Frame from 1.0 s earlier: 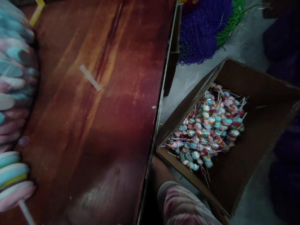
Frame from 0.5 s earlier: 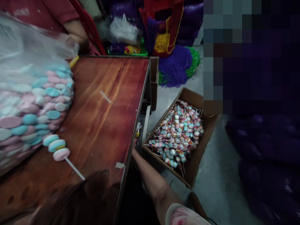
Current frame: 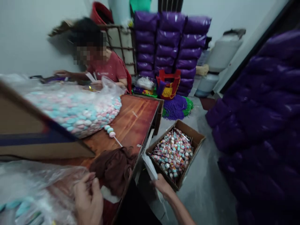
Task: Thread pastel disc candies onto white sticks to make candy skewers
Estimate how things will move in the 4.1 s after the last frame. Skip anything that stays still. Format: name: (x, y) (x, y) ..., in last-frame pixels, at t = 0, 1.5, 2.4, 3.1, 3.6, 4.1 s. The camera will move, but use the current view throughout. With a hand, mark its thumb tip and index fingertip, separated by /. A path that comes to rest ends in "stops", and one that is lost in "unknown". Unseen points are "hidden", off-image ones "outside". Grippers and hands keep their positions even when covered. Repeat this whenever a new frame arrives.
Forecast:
left hand: (97, 177)/(94, 173) outside outside outside unknown

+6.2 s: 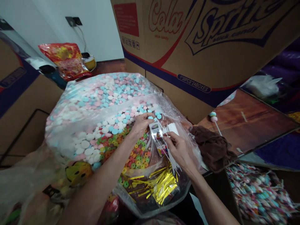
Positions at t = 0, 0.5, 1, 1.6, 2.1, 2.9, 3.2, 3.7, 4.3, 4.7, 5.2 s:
white skewer stick: hidden (168, 140) (175, 131) (159, 134) (151, 148) (151, 148) (150, 150) (142, 158) (150, 150) (153, 148) (153, 147)
blue disc candy: (151, 117) (147, 118) (150, 134) (150, 140) (139, 136) (140, 136) (139, 137) (137, 141) (149, 145) stops
left hand: (155, 120)/(154, 117) (147, 116)/(145, 115) (155, 133)/(156, 129) (152, 142)/(153, 136) (142, 137)/(139, 129) (141, 137)/(141, 130) (141, 137)/(140, 131) (138, 142)/(139, 137) (144, 141)/(149, 136) (139, 131)/(142, 131) (140, 127)/(144, 125)

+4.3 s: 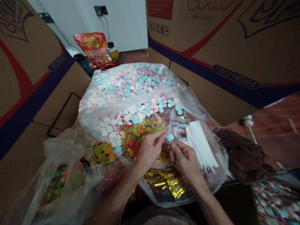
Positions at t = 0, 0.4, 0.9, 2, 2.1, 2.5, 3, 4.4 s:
white skewer stick: (171, 142) (173, 141) (172, 141) (176, 141) (178, 141) (185, 136) (184, 140) (192, 144)
blue disc candy: (170, 137) (171, 136) (171, 136) (174, 137) (176, 138) (184, 132) (183, 136) (191, 140)
orange ring candy: hidden hidden hidden (167, 127) (173, 134) (182, 128) (180, 131) (188, 134)
left hand: (165, 133)/(169, 128) (158, 122)/(160, 123) (159, 119)/(162, 118) (173, 130)/(169, 131) (178, 134)/(174, 136) (164, 109)/(166, 114) (160, 109)/(161, 107) (187, 122)/(184, 117)
right hand: (170, 142)/(171, 152) (174, 143)/(174, 153) (174, 143)/(175, 153) (180, 146)/(176, 148) (180, 144)/(177, 149) (185, 136)/(186, 147) (185, 141)/(184, 150) (194, 146)/(192, 155)

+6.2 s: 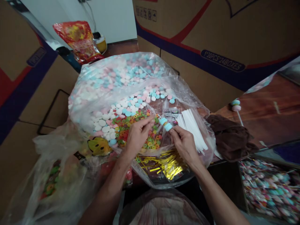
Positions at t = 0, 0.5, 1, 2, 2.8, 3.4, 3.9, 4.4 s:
white skewer stick: (171, 129) (174, 136) (175, 136) (174, 134) (172, 135) (169, 135) (176, 129) (184, 126)
blue disc candy: (168, 126) (171, 133) (172, 133) (171, 131) (169, 132) (167, 132) (174, 125) (183, 122)
orange ring candy: (165, 124) (169, 130) (170, 130) (169, 128) (167, 128) (165, 129) (173, 123) (182, 119)
blue disc candy: (163, 121) (167, 127) (168, 126) (167, 124) (165, 125) (163, 125) (173, 120) (180, 115)
orange ring candy: hidden hidden hidden (161, 117) (162, 121) (161, 122) (171, 117) (180, 112)
left hand: (154, 124)/(157, 119) (153, 133)/(155, 135) (158, 121)/(160, 120) (163, 117)/(162, 115) (164, 116)/(163, 113) (164, 118)/(163, 115) (175, 113)/(172, 113) (171, 101)/(174, 100)
right hand: (170, 130)/(173, 139) (174, 137)/(174, 144) (176, 136)/(176, 143) (175, 136)/(173, 140) (173, 136)/(173, 143) (172, 138)/(168, 141) (176, 127)/(177, 136) (185, 125)/(185, 135)

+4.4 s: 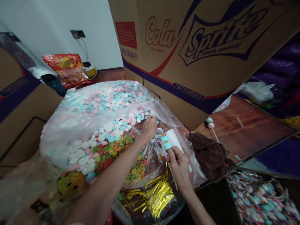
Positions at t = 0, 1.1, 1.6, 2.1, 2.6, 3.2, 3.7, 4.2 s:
white skewer stick: (169, 149) (172, 151) (169, 157) (168, 156) (167, 157) (166, 154) stops
blue disc candy: (167, 146) (170, 147) (167, 153) (167, 151) (165, 153) (164, 151) stops
orange ring candy: (166, 142) (167, 143) (165, 148) (165, 147) stops
blue disc candy: (165, 139) (167, 140) (164, 145) (163, 144) stops
orange ring candy: (164, 135) (165, 136) (162, 139) (161, 139) (160, 141) (160, 139) (160, 140) (161, 142)
blue disc candy: hidden (158, 121) (158, 133) (159, 135) (154, 133) (157, 135) (158, 137) (160, 140)
left hand: (157, 123)/(159, 121) (160, 124)/(160, 118) (160, 137)/(160, 128) (160, 140)/(161, 132) (156, 135)/(157, 130) (157, 137)/(159, 131) (157, 135)/(161, 132) (160, 138)/(165, 137)
right hand: (169, 149)/(171, 159) (172, 151)/(172, 161) (170, 156)/(171, 165) (169, 153)/(172, 164) (168, 156)/(169, 165) (167, 154)/(169, 163) stops

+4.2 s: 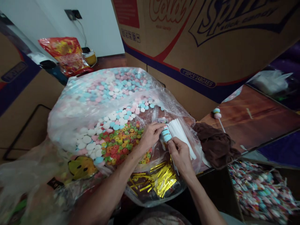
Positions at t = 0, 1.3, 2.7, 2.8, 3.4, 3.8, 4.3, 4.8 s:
white skewer stick: (169, 141) (227, 126) stops
blue disc candy: (167, 137) (225, 117) stops
orange ring candy: (166, 135) (224, 115) hidden hidden hidden hidden hidden hidden
blue disc candy: (165, 133) (223, 113) stops
orange ring candy: (165, 130) (222, 110) hidden hidden hidden hidden hidden hidden
blue disc candy: (165, 128) (222, 108) stops
white skewer stick: hidden hidden (171, 138) (171, 135) (165, 133) (165, 133) (166, 134) (169, 135)
white disc candy: hidden hidden hidden hidden (155, 117) (157, 121) (160, 125) (167, 131)
left hand: (164, 127)/(168, 126) (134, 108)/(137, 109) (150, 113)/(152, 114) (150, 114)/(152, 114) (157, 117)/(154, 113) (160, 120)/(159, 118) (159, 125)/(164, 122) (165, 130)/(170, 127)
right hand: (169, 140)/(171, 149) (222, 122)/(217, 120) (174, 141)/(174, 145) (171, 141)/(171, 146) (167, 139)/(165, 143) (167, 138)/(164, 140) (165, 140)/(164, 145) (166, 134)/(166, 140)

